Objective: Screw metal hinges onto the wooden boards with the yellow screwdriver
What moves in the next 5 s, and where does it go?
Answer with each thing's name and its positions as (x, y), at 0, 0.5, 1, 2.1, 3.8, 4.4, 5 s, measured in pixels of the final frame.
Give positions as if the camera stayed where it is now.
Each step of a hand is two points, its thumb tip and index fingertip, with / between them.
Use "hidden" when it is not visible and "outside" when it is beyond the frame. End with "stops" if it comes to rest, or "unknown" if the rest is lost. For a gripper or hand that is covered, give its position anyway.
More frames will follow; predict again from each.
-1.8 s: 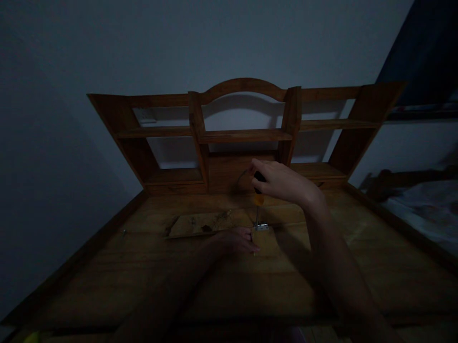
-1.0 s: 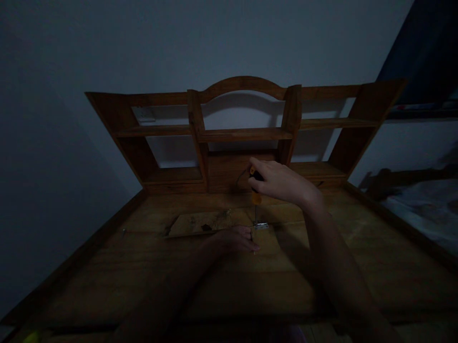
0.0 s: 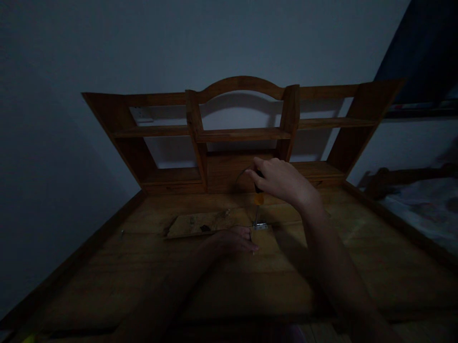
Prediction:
right hand: (251, 173)/(256, 174) (252, 173)/(256, 173) (248, 178)/(250, 177) (248, 181)/(253, 178) (243, 174)/(251, 176) (250, 176)/(250, 177) (248, 174)/(250, 176)

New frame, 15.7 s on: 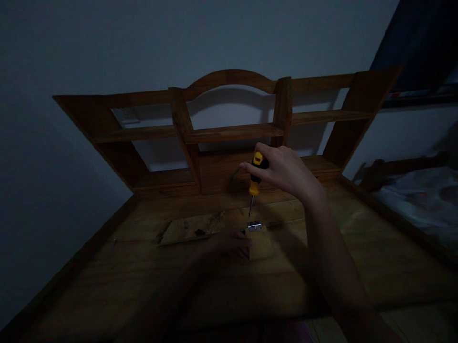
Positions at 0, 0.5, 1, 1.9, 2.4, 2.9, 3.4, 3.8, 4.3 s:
yellow and black screwdriver: (255, 184) (257, 184) (256, 184) (286, 188) (295, 187) (287, 190) (290, 188) (292, 184) (283, 190)
small metal screw: (114, 241) (114, 241) (114, 241) (114, 241) hidden hidden hidden (252, 226) (252, 226)
right hand: (245, 165)/(258, 161) (246, 165)/(259, 161) (245, 165)/(260, 162) (275, 164)/(292, 164) (287, 161)/(294, 159) (278, 165)/(289, 164) (289, 165)/(292, 166) (289, 162)/(299, 166) (280, 176)/(283, 170)

